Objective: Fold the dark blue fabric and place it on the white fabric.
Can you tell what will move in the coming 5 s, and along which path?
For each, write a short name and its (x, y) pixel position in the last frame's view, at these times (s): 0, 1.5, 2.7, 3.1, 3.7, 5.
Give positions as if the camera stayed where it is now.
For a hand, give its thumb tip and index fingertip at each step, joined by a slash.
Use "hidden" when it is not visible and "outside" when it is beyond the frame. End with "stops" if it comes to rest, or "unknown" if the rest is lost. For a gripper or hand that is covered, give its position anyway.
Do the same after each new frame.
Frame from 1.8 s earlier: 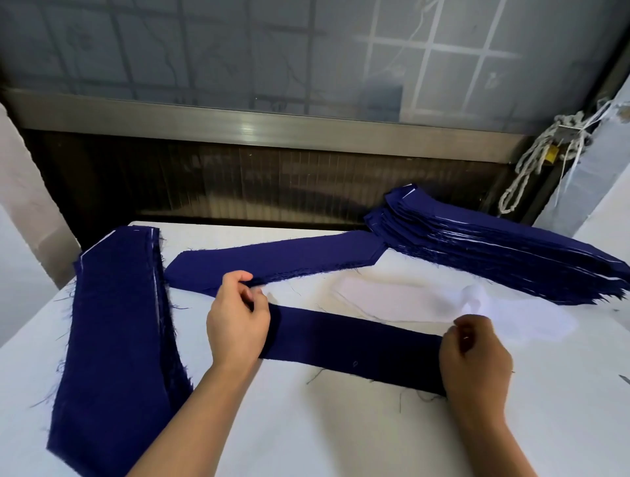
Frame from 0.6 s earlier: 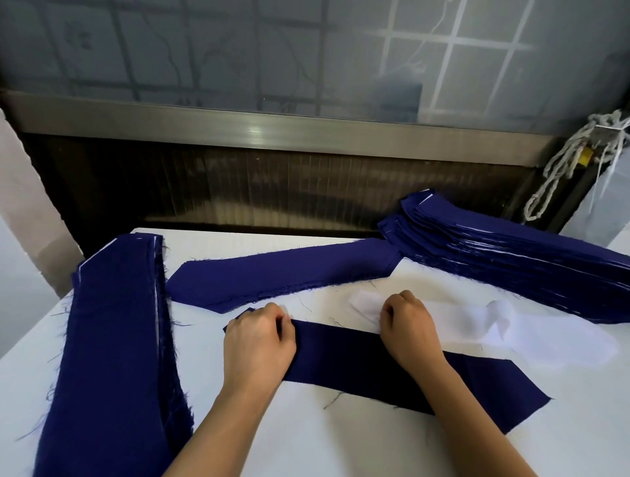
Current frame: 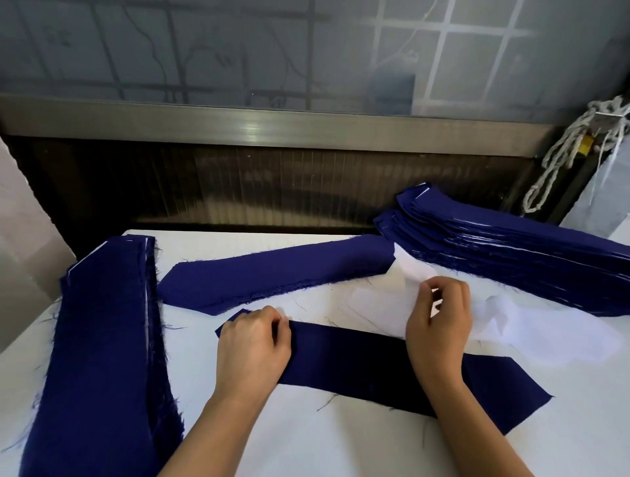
white fabric strip: (484, 315) (373, 319) (374, 364) stops
left hand: (281, 318)/(279, 337) (244, 288)/(249, 287) (241, 329)/(241, 340) (249, 326)/(244, 309) (270, 324)/(272, 329) (275, 321)/(278, 332)
right hand: (428, 287)/(424, 285) (515, 348)/(502, 336) (518, 376)/(518, 362) (518, 378)/(522, 356) (384, 302)/(379, 304) (395, 311)/(389, 312)

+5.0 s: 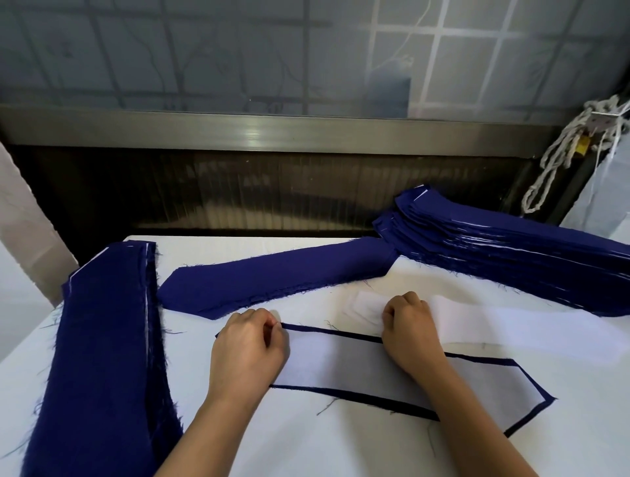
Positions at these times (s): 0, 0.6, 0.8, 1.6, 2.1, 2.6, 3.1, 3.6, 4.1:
white fabric strip: (482, 325) (484, 323) (484, 324) (416, 338) (370, 337) (383, 369) (373, 377) stops
left hand: (274, 325)/(277, 335) (272, 326)/(276, 337) (272, 326)/(276, 337) (309, 320)/(289, 347) (257, 297)/(259, 310) (231, 303)/(235, 309) (273, 323)/(254, 348) (255, 308)/(245, 319) (245, 320)/(236, 322)
right hand: (394, 313)/(388, 314) (402, 310)/(393, 312) (403, 306)/(395, 308) (343, 335)/(333, 307) (463, 349)/(455, 320) (532, 358)/(537, 348) (517, 369)/(518, 352) (524, 363)/(528, 357) (520, 389)/(529, 360)

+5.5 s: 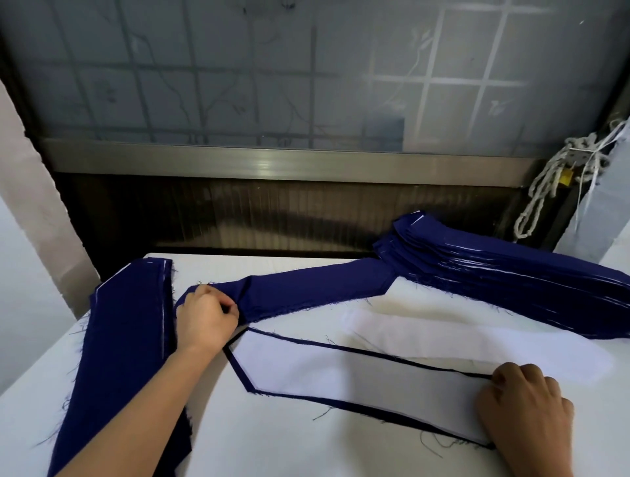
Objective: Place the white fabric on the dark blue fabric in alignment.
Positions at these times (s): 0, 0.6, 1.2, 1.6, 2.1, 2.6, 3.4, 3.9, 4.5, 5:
dark blue fabric strip: (290, 289) (294, 289) (294, 321) (319, 325) (353, 340) (355, 351) (349, 345) (374, 361) (374, 378) (384, 374)
left hand: (230, 307)/(233, 308) (229, 303)/(210, 286) (275, 351)/(284, 337) (245, 303)/(262, 296) (249, 301)/(250, 283) (248, 299)/(251, 297) (271, 297)/(263, 296) (255, 296)/(245, 299) (249, 325)/(243, 329) (243, 319)/(241, 328)
right hand: (498, 398)/(498, 389) (497, 396)/(497, 386) (298, 362)/(297, 298) (406, 358)/(394, 347) (494, 383)/(502, 361) (512, 374)/(507, 368) (385, 354)/(372, 340) (504, 365)/(509, 346) (516, 378)/(526, 359) (543, 373)/(546, 367)

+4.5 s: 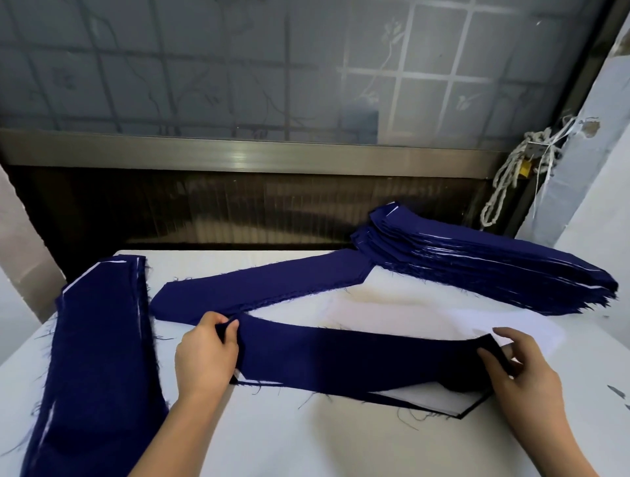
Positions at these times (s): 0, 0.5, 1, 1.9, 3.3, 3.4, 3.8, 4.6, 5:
dark blue fabric strip: (379, 399) (379, 399) (379, 399) (342, 394) hidden hidden hidden hidden hidden
dark blue fabric strip: (354, 361) (363, 356) (361, 368) (353, 369) (94, 361) stops
dark blue fabric strip: (264, 283) (264, 283) (264, 283) (264, 283) (264, 283) (264, 283) (274, 281) (275, 278) (374, 329)
left hand: (230, 318)/(224, 323) (224, 313)/(222, 322) (226, 328)/(208, 334) (232, 360)/(242, 345) (150, 274)/(153, 266) (180, 270)/(173, 269) (197, 289)/(189, 287) (237, 311)/(234, 293) (345, 372)/(343, 378)
right hand: (482, 354)/(491, 336) (505, 348)/(507, 342) (495, 358)/(497, 370) (475, 369)/(462, 347) unknown

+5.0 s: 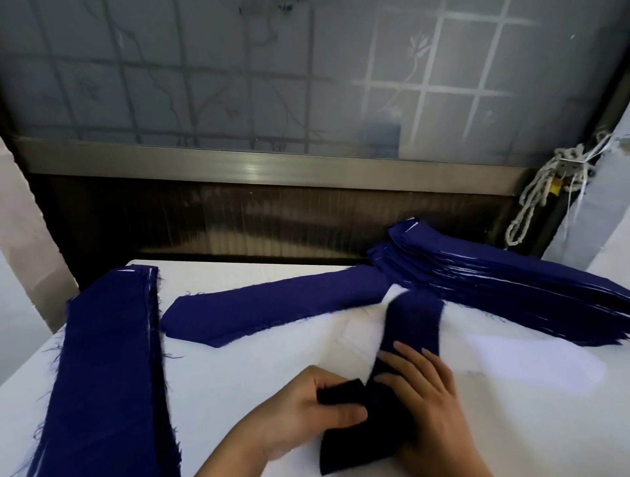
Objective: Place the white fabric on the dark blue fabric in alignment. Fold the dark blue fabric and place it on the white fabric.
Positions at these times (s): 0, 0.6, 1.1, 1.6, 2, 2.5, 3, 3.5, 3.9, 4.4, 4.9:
dark blue fabric strip: (399, 359) (350, 358) (395, 409) (389, 407) (394, 402) (382, 400) (393, 436) stops
white fabric strip: (472, 352) (472, 352) (472, 352) (472, 352) (472, 352) (472, 352) (472, 352) (470, 353) (469, 356) (426, 375) (418, 378)
left hand: (369, 409)/(365, 414) (231, 322)/(231, 319) (257, 352)/(252, 332) (325, 376)/(308, 359) (303, 376)/(321, 377) (298, 384)/(322, 368) (331, 389)/(315, 386) (330, 391)/(308, 387) (320, 379)/(304, 386) (319, 345)/(331, 338) (300, 335)/(298, 346)
right hand: (385, 418)/(374, 381) (472, 399)/(466, 384) (571, 423)/(580, 401) (485, 418)/(498, 406) (493, 435)/(487, 423) (390, 417)/(384, 404) (418, 347)/(417, 345) (388, 340)/(381, 337) (409, 328)/(406, 336) (329, 362)/(330, 358) (374, 374)/(354, 334)

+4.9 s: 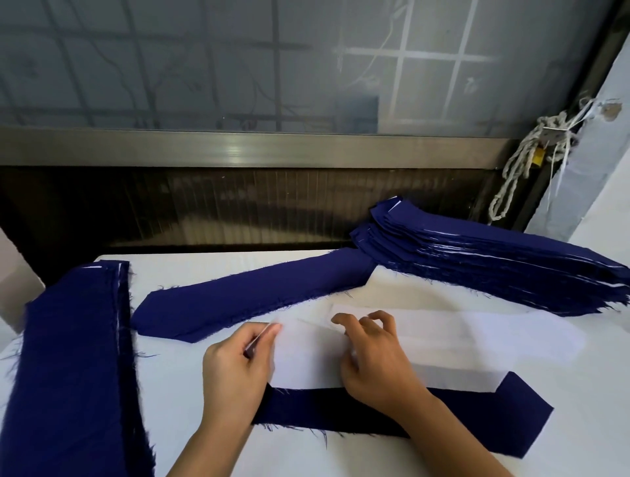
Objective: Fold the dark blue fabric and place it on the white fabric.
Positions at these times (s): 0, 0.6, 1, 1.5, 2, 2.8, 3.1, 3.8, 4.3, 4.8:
white fabric strip: (404, 359) (374, 361) (384, 388) (380, 396) (377, 396) (370, 391) stops
white fabric strip: (463, 329) (463, 329) (463, 329) (463, 329) (463, 329) (463, 329) (463, 329) (441, 331) (449, 329) (450, 331)
left hand: (277, 325)/(276, 336) (256, 321)/(245, 356) (255, 349)/(251, 367) (251, 344)/(234, 365) (240, 347)/(235, 365) (240, 340)/(239, 345) (242, 342)/(240, 349) (248, 346)/(246, 353) (269, 325)/(272, 351) (272, 332)/(273, 349)
right hand: (357, 359)/(336, 320) (490, 358)/(489, 367) (518, 383)/(526, 361) (531, 388)/(534, 376) (528, 391)/(536, 383) (444, 346)/(443, 331) (362, 318)/(360, 317) (389, 310)/(384, 315) (362, 322)/(362, 319) (391, 341)/(382, 324)

